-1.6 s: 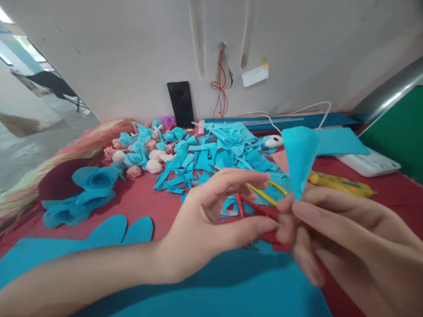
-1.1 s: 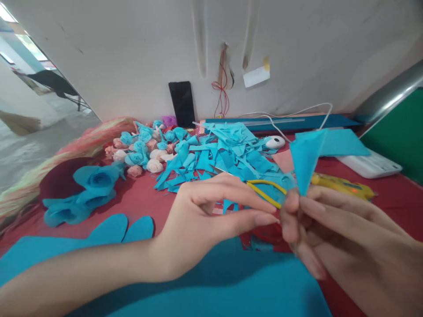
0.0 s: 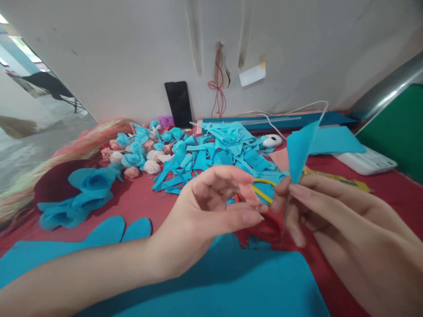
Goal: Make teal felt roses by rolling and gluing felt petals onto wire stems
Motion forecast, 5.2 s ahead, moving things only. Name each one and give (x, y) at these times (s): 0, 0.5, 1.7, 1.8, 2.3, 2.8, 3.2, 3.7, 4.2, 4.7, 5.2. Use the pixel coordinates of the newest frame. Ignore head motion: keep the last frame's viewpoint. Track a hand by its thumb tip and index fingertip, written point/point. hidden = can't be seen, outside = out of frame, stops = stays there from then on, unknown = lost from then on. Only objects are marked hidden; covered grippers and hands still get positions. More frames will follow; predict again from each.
teal felt rose on wire stem: (299, 152) (292, 161) (300, 178) (302, 177) (286, 173) (292, 169) (309, 172) (307, 174) (289, 160) (301, 147) (300, 147)
left hand: (261, 216)/(255, 190) (274, 231)/(258, 200) (269, 236)/(271, 207) (271, 237)/(270, 203) (274, 223)/(276, 220) (258, 203)/(270, 215) (260, 212)/(279, 222) (259, 214)/(273, 223) (252, 190)/(257, 199) (241, 177)/(253, 185) (237, 177)/(253, 183)
right hand: (294, 177)/(287, 209) (278, 198)/(277, 223) (276, 221)/(279, 260) (280, 223)/(272, 251) (282, 219)/(278, 266) (283, 209)/(275, 242) (283, 216)/(283, 261) (287, 221)/(294, 275) (280, 201)/(278, 229) (288, 184)/(283, 205) (288, 183)/(282, 203)

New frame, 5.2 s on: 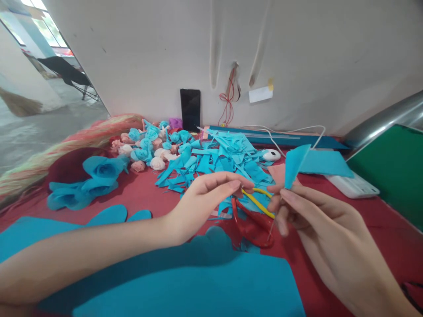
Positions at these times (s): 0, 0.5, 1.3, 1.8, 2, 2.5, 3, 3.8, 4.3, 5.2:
teal felt rose on wire stem: (294, 165) (295, 164) (295, 165) (295, 165) (293, 165) (281, 167) (280, 171) (267, 215) (262, 222) (263, 173)
left hand: (241, 182)/(253, 189) (245, 186)/(252, 190) (248, 197)/(257, 192) (256, 202)/(255, 192) (250, 189)/(251, 186) (236, 183)/(237, 183) (230, 200)/(225, 208) (267, 222)/(270, 230) (265, 227)/(264, 233) (215, 245)/(216, 238)
right hand: (282, 192)/(275, 208) (283, 195)/(277, 215) (280, 192)/(272, 206) (283, 192)/(275, 207) (281, 192)/(274, 202) (269, 199)/(265, 220) (269, 206)/(266, 225) (261, 226)/(246, 235) (257, 218)/(251, 235) (259, 202)/(255, 214)

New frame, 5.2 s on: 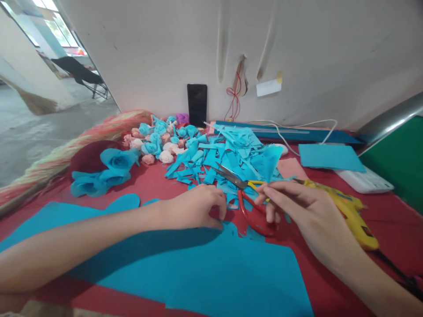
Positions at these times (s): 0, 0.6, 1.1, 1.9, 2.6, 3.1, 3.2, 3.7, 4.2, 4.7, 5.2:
teal felt rose on wire stem: (270, 162) (250, 167) (249, 169) (299, 183) (296, 186) (294, 190) (294, 188) (282, 180) (273, 177) (272, 179) (285, 169)
teal felt petal: hidden (230, 196) (232, 192) (249, 165) (267, 177) (262, 184) (259, 184) (258, 179) (256, 179) (258, 180) (268, 174)
left hand: (221, 231)/(222, 225) (227, 189)/(216, 185) (218, 175)/(213, 175) (243, 168)/(242, 176) (266, 189)/(283, 197) (277, 207)/(277, 202) (276, 203)/(274, 201) (276, 198)/(282, 193) (271, 192)/(267, 190) (270, 194)/(266, 196) (243, 161)/(262, 170)
right hand: (265, 189)/(260, 201) (244, 193)/(241, 202) (245, 197)/(240, 204) (262, 200)/(252, 205) (262, 204)/(251, 216) (261, 209)/(263, 227) (259, 207)/(259, 225) (258, 208)/(244, 204) (256, 212)/(246, 204) (261, 208)/(264, 232) (270, 195)/(260, 218)

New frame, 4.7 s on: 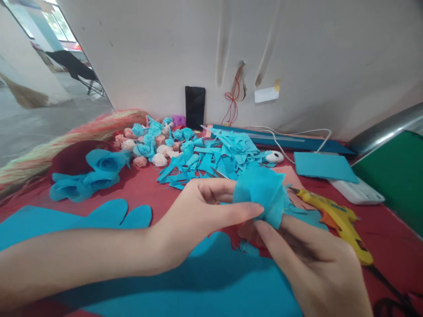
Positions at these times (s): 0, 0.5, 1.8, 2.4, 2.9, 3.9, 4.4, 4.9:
teal felt rose on wire stem: (270, 192) (285, 184) (281, 197) (270, 197) (257, 202) (246, 216) (248, 229) (242, 250)
teal felt petal: (255, 194) (267, 189) (276, 205) (277, 206) (261, 207) (247, 219) (251, 233) (249, 253)
left hand: (268, 211)/(264, 214) (240, 172)/(260, 183) (270, 220)/(266, 233) (272, 228)/(275, 226) (266, 231)/(273, 221) (249, 226)/(292, 204) (255, 247)/(312, 236) (268, 255)/(254, 262)
right hand: (258, 225)/(260, 252) (268, 212)/(257, 239) (261, 227)/(251, 249) (271, 231)/(257, 244) (280, 227)/(265, 251) (287, 231)/(263, 230) (287, 226)/(286, 246) (273, 237)/(269, 248)

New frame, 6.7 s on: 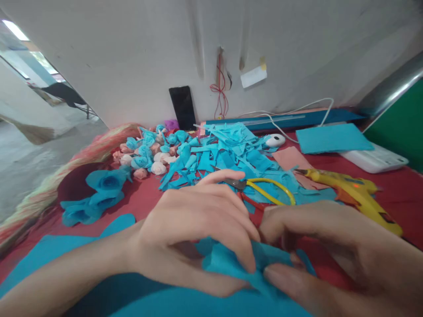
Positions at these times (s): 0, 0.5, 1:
teal felt rose on wire stem: (239, 264) (236, 260) (253, 264)
teal felt petal: (248, 267) (246, 260) (257, 268)
left hand: (263, 280)/(243, 271) (251, 243)/(244, 258) (240, 291)/(236, 285)
right hand: (276, 252)/(266, 264) (267, 215)/(261, 237) (380, 179)/(376, 170)

